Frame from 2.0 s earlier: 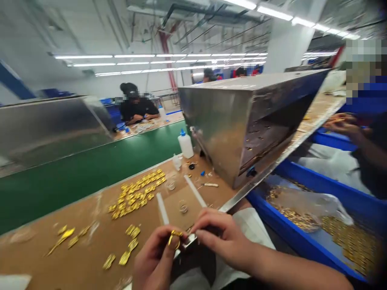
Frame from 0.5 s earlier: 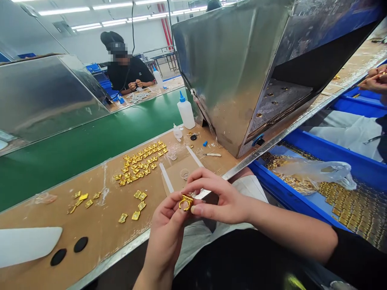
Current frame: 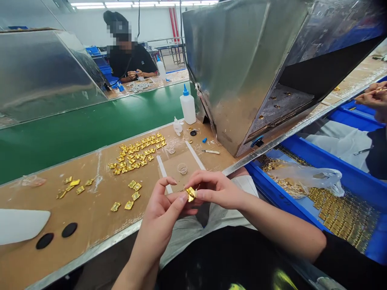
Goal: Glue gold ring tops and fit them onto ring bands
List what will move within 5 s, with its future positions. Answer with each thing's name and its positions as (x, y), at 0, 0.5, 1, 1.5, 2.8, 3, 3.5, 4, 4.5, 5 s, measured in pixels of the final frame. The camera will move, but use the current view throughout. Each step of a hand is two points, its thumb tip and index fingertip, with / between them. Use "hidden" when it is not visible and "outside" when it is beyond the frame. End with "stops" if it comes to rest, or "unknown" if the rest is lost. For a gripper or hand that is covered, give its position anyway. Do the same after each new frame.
gold ring with square top: (190, 194) (190, 189) (190, 188) (192, 190) (113, 173) hidden hidden hidden hidden hidden
square gold ring top: (132, 184) (132, 184) (132, 184) (132, 184) (132, 184) (131, 185) hidden hidden hidden (155, 145)
left hand: (188, 192)/(175, 184) (189, 185)/(177, 181) (186, 186)/(180, 179) (190, 197)/(191, 191) (116, 177)/(114, 178) (130, 183)/(128, 185) (141, 166)/(134, 171) (150, 139)/(152, 143) (159, 143)/(160, 143) (162, 144)/(157, 143)
right hand: (193, 197)/(185, 192) (194, 191)/(190, 191) (194, 191)/(191, 192) (195, 191)/(190, 195) (201, 208)/(199, 212) (203, 203)/(201, 209) (186, 140)/(187, 146) (173, 148)/(181, 150) stops

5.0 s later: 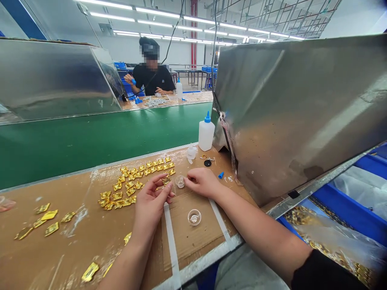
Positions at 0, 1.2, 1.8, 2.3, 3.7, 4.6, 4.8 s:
square gold ring top: (166, 181) (176, 185) (176, 185) (170, 184) (174, 186) (172, 185) (170, 186)
left hand: (174, 182)/(167, 175) (182, 187)/(177, 181) (182, 188)/(177, 181) (174, 187)/(170, 180) (178, 189)/(177, 181) stops

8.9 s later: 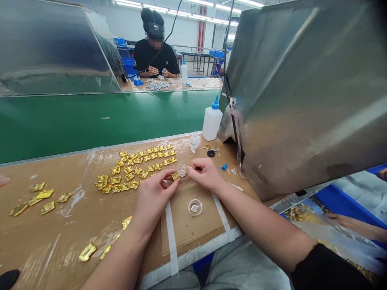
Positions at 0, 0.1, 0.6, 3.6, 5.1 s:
square gold ring top: (175, 176) (175, 177) (175, 176) (272, 285) outside
left hand: (178, 179)/(178, 173) (178, 179)/(178, 172) (178, 180)/(178, 172) outside/(257, 256) outside
right hand: (187, 169)/(199, 175) (187, 169)/(199, 175) (186, 171)/(197, 177) outside unknown

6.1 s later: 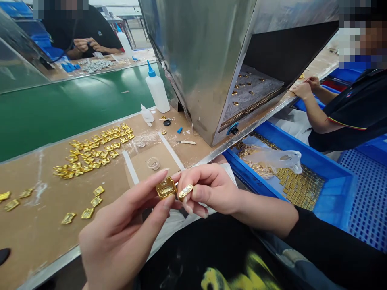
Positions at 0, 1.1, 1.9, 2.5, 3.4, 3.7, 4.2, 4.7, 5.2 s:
square gold ring top: (166, 188) (164, 189) (164, 189) (162, 188) (161, 187) (158, 187) (156, 188) (157, 190) (159, 184)
gold ring band: (186, 192) (175, 214) (176, 213) (175, 204) (173, 203) (175, 202) (176, 201) (176, 196) (169, 191)
left hand: (168, 196)/(162, 173) (166, 195)/(163, 178) (166, 197)/(164, 176) (165, 195)/(162, 175) (162, 196)/(159, 173) (159, 198)/(153, 173) (159, 195)/(149, 172) (158, 199)/(150, 175) (162, 194)/(162, 175)
right hand: (187, 194)/(186, 197) (184, 236)/(180, 226) (177, 230)/(179, 225) (176, 221)/(177, 218) (173, 221)/(175, 215) (178, 219)/(176, 214) (176, 221)/(178, 211) (174, 219)/(175, 205) (173, 200)/(169, 194)

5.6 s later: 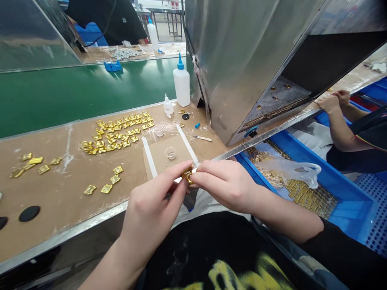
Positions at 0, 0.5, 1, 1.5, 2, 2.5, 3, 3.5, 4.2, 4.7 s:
square gold ring top: (187, 174) (188, 175) (189, 179) (192, 182) (193, 180) (195, 181) (195, 183) (196, 181) (195, 177) (195, 177)
gold ring band: (190, 180) (191, 178) (191, 182) (195, 182) (196, 184) (198, 184) (198, 185) (200, 184) (198, 180) (197, 179)
left hand: (185, 182)/(193, 166) (184, 182)/(193, 165) (183, 185)/(193, 168) (187, 189)/(195, 173) (189, 190)/(195, 170) (194, 197)/(198, 171) (195, 193)/(197, 175) (190, 194)/(196, 174) (192, 188)/(197, 171) (192, 188)/(197, 169)
right hand: (196, 185)/(191, 185) (196, 182)/(193, 182) (195, 184)/(190, 183) (194, 187)/(195, 183) (202, 187)/(195, 184) (209, 192)/(200, 185) (205, 193)/(200, 187) (210, 192)/(202, 187) (208, 186)/(200, 184) (205, 186)/(200, 184)

